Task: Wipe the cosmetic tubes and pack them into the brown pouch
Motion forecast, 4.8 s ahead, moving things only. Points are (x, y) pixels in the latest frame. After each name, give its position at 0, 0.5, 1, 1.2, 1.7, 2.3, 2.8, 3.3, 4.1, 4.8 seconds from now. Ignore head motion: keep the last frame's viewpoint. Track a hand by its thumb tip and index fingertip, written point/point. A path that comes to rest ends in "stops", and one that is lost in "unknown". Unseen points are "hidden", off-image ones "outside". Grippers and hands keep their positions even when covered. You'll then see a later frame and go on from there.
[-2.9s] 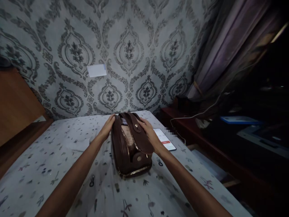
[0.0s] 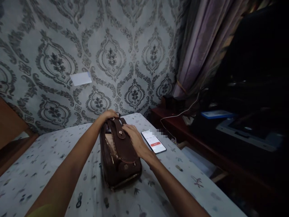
right hand: (121, 136)/(117, 130) (118, 130)/(113, 122) (116, 127)/(110, 124) (117, 127)/(110, 123) (118, 135)/(113, 128) (118, 133)/(113, 125) (118, 130)/(113, 124) (116, 138)/(112, 129) (120, 137)/(115, 131) (116, 138)/(114, 131)

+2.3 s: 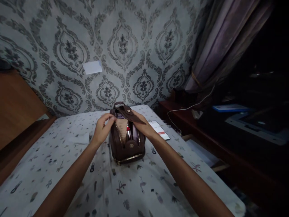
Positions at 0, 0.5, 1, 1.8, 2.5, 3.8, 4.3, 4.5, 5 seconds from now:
left hand: (114, 117)/(115, 120) (120, 118)/(118, 123) (118, 118)/(119, 123) (111, 110)/(112, 109) (114, 109)/(117, 106) (113, 109)/(114, 107) (114, 109)/(116, 107) (115, 107)/(116, 107) (114, 106)/(116, 107)
right hand: (127, 118)/(122, 112) (128, 115)/(123, 110) (125, 123)/(121, 115) (128, 123)/(124, 117) (125, 122)/(123, 117) (129, 120)/(127, 116) (124, 121)/(123, 116) (125, 122)/(124, 116) (127, 122)/(127, 117)

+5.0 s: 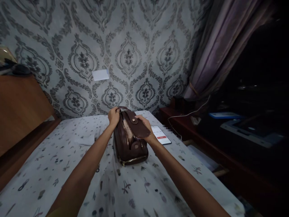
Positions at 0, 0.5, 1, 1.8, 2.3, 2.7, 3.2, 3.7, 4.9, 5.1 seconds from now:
left hand: (119, 109)/(121, 111) (130, 110)/(128, 110) (131, 110)/(128, 110) (133, 110)/(131, 111) (122, 113)/(125, 112) (122, 112)/(124, 109) (120, 110)/(121, 114) (121, 113)/(122, 117) (138, 115)/(134, 118) (137, 116)/(135, 118)
right hand: (133, 124)/(132, 120) (134, 126)/(132, 122) (135, 126)/(130, 121) (135, 128)/(132, 119) (137, 127)/(132, 120) (136, 125)/(132, 120) (136, 124)/(131, 120) (137, 125)/(132, 120) (138, 129)/(138, 118) (139, 133)/(138, 123)

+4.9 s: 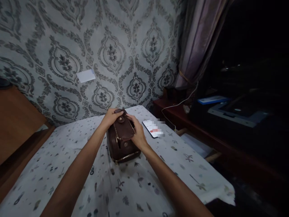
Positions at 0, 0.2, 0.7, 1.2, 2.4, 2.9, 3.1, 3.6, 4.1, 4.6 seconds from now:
left hand: (124, 112)/(121, 116) (122, 114)/(122, 116) (122, 114)/(124, 113) (115, 127)/(114, 127) (120, 129)/(117, 120) (109, 119)/(110, 116) (111, 114)/(112, 116) (110, 116)/(111, 119) (111, 122)/(111, 125) (118, 117)/(118, 119)
right hand: (125, 127)/(124, 116) (127, 130)/(126, 120) (123, 127)/(123, 120) (122, 118)/(121, 115) unknown

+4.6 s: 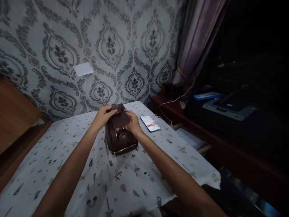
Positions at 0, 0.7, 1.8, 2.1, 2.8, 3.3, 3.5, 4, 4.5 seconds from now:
left hand: (117, 110)/(117, 113) (127, 105)/(121, 109) stops
right hand: (121, 119)/(117, 117) (123, 120)/(123, 112) (125, 117)/(123, 110) (124, 118)/(123, 111) (124, 123)/(126, 111) (127, 126)/(130, 112) (125, 127)/(128, 113) (125, 128)/(126, 113) (125, 131)/(120, 131)

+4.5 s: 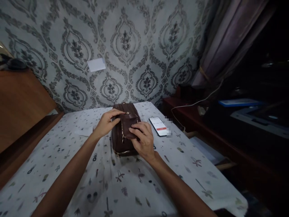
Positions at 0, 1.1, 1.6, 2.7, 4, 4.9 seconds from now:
brown leather pouch: (126, 130) (125, 130) (124, 130) (126, 129) (131, 131) (129, 131)
left hand: (120, 118)/(126, 114) (118, 113)/(118, 117) (119, 121)/(121, 121) (126, 135)/(114, 120) (142, 117)/(138, 119) (124, 123)/(127, 117)
right hand: (133, 131)/(127, 131) (134, 135)/(123, 129) (134, 134)/(123, 129) (136, 125)/(137, 114) (135, 127)/(140, 114) (132, 127)/(138, 114)

